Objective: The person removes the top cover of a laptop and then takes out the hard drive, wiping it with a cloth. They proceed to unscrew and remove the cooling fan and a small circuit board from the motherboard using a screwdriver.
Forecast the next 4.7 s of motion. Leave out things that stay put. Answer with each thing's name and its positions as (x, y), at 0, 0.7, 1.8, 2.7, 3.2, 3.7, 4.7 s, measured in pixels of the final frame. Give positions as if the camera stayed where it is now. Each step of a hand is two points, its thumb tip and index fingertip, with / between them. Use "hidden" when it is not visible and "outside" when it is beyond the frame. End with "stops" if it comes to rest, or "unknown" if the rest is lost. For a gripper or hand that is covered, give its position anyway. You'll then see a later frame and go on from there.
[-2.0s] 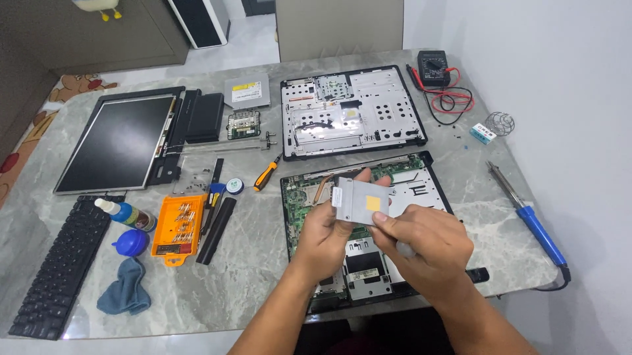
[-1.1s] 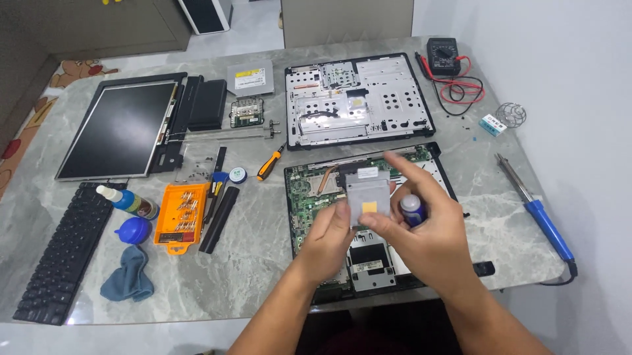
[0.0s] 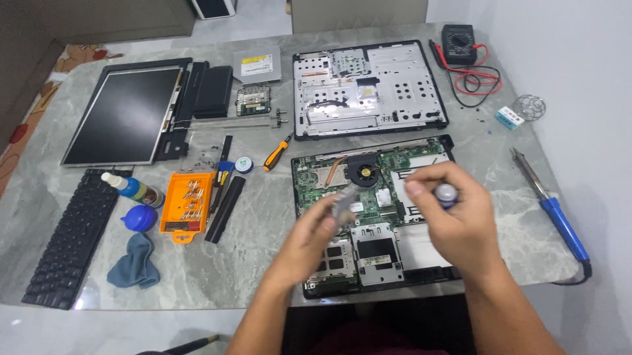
silver finned heatsink with yellow pad: (343, 205) (242, 138) hidden (241, 138) stops
blue screwdriver with silver cap: (444, 196) (462, 209) (477, 201) (437, 185) (397, 192) (384, 187) (383, 190)
left hand: (337, 217)/(351, 197) (256, 136)/(234, 136) (268, 130)/(246, 121) (350, 221)/(348, 187) (338, 201)/(338, 192) stops
right hand: (409, 183)/(408, 179) (432, 196)/(431, 197) (468, 205)/(462, 171) (418, 180)/(418, 159) (381, 198)/(379, 180) (375, 195)/(378, 184) (376, 195)/(376, 183)

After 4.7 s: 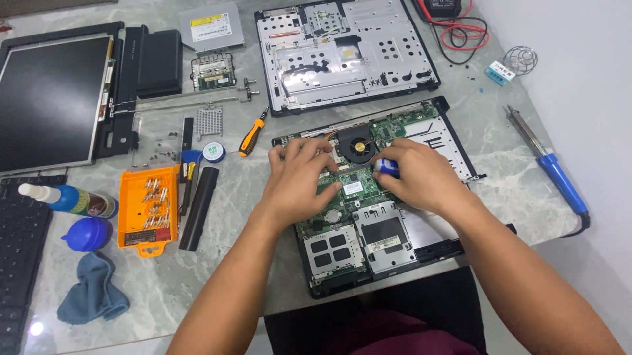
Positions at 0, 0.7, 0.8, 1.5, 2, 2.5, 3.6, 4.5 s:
blue screwdriver with silver cap: (387, 168) (386, 176) (385, 177) (402, 178) (402, 175) (402, 176) hidden (380, 138)
small green circuit board with white label: (357, 184) (357, 184) (357, 184) (357, 184) (357, 184) (357, 184) (357, 184) (332, 137)
left hand: (337, 186)/(331, 176) (334, 185)/(330, 176) (334, 185)/(330, 177) (333, 203)/(332, 191) (335, 206)/(334, 193) (334, 201)/(333, 189) (336, 196)/(332, 177) (314, 145)/(318, 141)
right hand: (381, 174)/(378, 160) (376, 194)/(369, 168) (376, 195)/(369, 170) (383, 193)/(380, 180) (381, 192)/(382, 181) (384, 194)/(382, 179) (374, 197)/(381, 193) (349, 146)/(348, 137)

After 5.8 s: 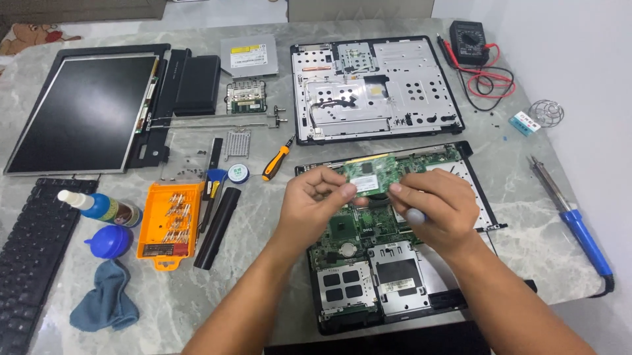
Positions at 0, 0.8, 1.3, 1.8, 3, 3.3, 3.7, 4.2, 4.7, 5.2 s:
blue screwdriver with silver cap: (415, 216) (519, 207) (545, 160) (536, 134) (580, 130) (585, 143) (558, 116) (541, 138) (528, 163) (461, 136)
small green circuit board with white label: (372, 177) (462, 131) (459, 107) (445, 114) (486, 112) (494, 117) (474, 117) (472, 115) (462, 132) (407, 119)
left hand: (356, 188)/(354, 184) (448, 162)/(444, 94) (444, 139)/(421, 68) (439, 140)/(414, 70) (464, 128)/(443, 80) (475, 121)/(449, 82) (467, 168)/(428, 102) (445, 139)/(433, 73) (451, 129)/(437, 78) (398, 125)/(392, 84)
right hand: (394, 187)/(387, 189) (486, 163)/(495, 159) (465, 155)/(535, 106) (454, 144)/(494, 75) (499, 142)/(514, 74) (509, 145)/(529, 81) (542, 119)/(472, 64) (489, 145)/(509, 70) (457, 176)/(507, 103) (412, 143)/(434, 94)

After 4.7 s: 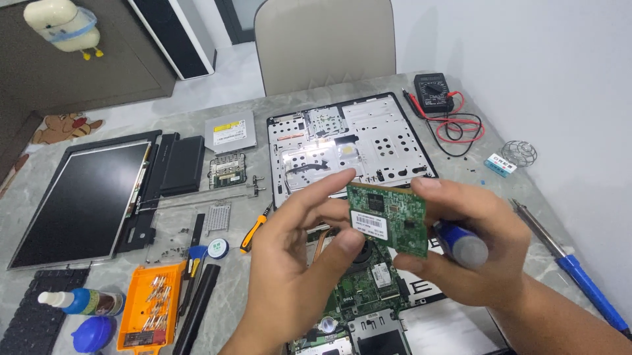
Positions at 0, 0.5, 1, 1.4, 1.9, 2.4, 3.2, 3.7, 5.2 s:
blue screwdriver with silver cap: (459, 244) (397, 215) (359, 219) (322, 219) (276, 219) (256, 214) (315, 223) (453, 299) (515, 329)
small green circuit board with white label: (387, 218) (344, 202) (312, 211) (282, 220) (248, 224) (238, 222) (247, 224) stops
orange and black screwdriver: (254, 230) (254, 230) (254, 230) (168, 264) (156, 264) (146, 271) (122, 285) (173, 302) outside
left hand: (356, 231)/(348, 174) (332, 212)/(323, 173) (277, 250)/(283, 234) (236, 241)/(243, 224) (229, 241)/(232, 231) (229, 243)/(222, 228) (221, 236)/(207, 211) (240, 239)/(232, 214) (182, 344)/(164, 326)
right hand: (398, 258)/(428, 185) (353, 223)/(365, 177) (327, 234)/(329, 196) (295, 232)/(297, 202) (261, 234)/(261, 207) (255, 229)/(255, 208) (308, 237)/(305, 216) (415, 297)/(420, 274) (475, 319)/(475, 304)

